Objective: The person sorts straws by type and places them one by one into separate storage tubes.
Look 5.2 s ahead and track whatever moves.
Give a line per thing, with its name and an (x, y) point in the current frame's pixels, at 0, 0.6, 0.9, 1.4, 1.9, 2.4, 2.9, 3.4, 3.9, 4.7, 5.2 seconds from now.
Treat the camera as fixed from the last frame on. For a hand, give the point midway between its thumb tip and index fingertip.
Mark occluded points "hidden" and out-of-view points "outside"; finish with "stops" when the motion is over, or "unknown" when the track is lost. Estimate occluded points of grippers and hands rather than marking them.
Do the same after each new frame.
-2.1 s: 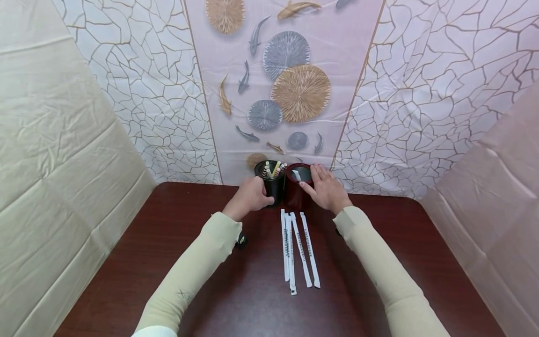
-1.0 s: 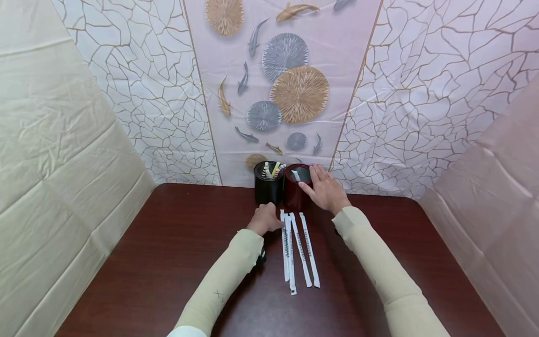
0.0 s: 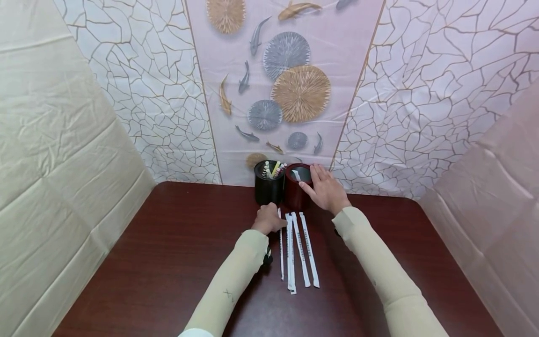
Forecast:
white paper-wrapped straw: (281, 244) (273, 237) (272, 230) (274, 204) (280, 163) (282, 148) (289, 156) (294, 162) (300, 176) stops
left hand: (287, 222) (277, 214) (279, 208) (281, 181) (283, 150) (285, 140) (290, 146) (295, 153) (288, 160) (280, 201) (287, 221)

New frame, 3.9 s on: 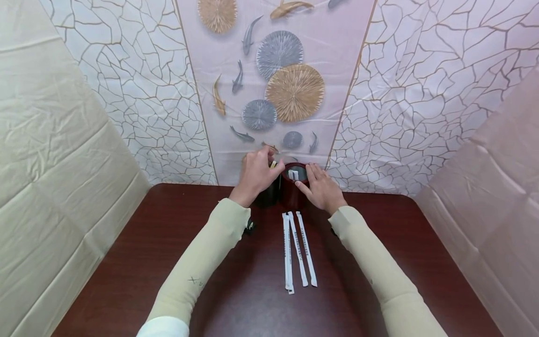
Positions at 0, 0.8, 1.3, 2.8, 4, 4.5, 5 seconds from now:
white paper-wrapped straw: (286, 251) (286, 251) (286, 251) (283, 247) (270, 233) (268, 215) (271, 187)
left hand: (283, 159) (277, 201) (283, 220) (287, 224) (274, 211) (271, 192) (275, 166)

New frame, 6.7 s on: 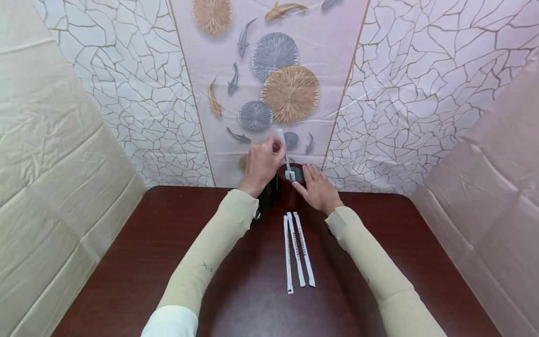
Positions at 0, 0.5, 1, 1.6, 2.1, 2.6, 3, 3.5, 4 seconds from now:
white paper-wrapped straw: (286, 156) (289, 174) stops
left hand: (286, 147) (282, 154) (280, 177) (278, 203) (284, 219) (289, 230) stops

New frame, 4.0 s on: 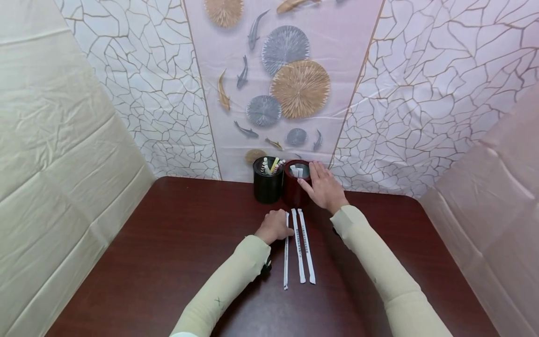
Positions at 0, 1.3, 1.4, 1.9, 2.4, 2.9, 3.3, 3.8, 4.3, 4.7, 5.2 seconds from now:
white paper-wrapped straw: (286, 251) (278, 206) (277, 199) (276, 169) (278, 151) (282, 138) (289, 145) (290, 167) stops
left hand: (295, 228) (283, 188) (282, 182) (280, 159) (280, 143) (283, 133) (291, 138) (286, 153) (287, 185) (293, 207) (299, 222)

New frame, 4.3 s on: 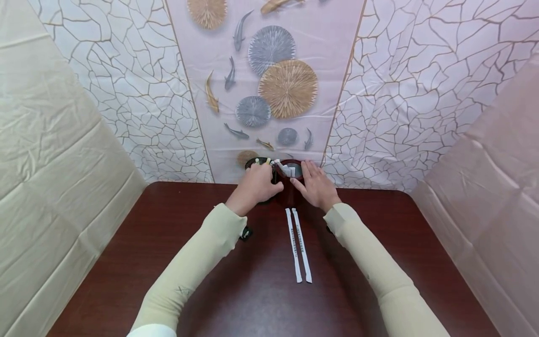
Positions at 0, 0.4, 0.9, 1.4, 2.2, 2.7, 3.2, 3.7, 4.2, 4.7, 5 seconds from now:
white paper-wrapped straw: (293, 245) (293, 245) (293, 245) (294, 246) (290, 245) (289, 246) (285, 242) (281, 235) (277, 223) (272, 203) (271, 180)
left hand: (280, 185) (287, 206) (293, 222) (297, 226) (296, 225) (293, 225) (290, 224) (286, 217) (283, 206) (277, 184) (274, 165)

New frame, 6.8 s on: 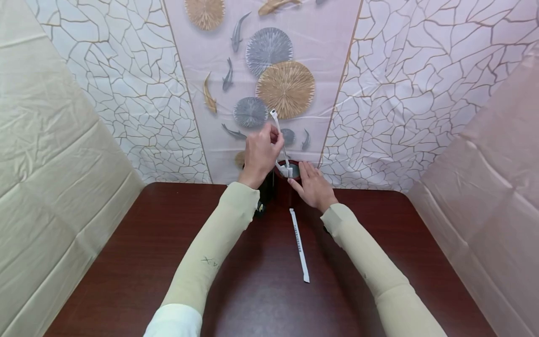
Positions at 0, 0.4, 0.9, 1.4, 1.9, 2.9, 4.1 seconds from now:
white paper-wrapped straw: (282, 143) (283, 163) (278, 166) stops
left hand: (285, 136) (286, 145) (278, 154) (285, 185) (292, 210) (299, 225) (297, 221)

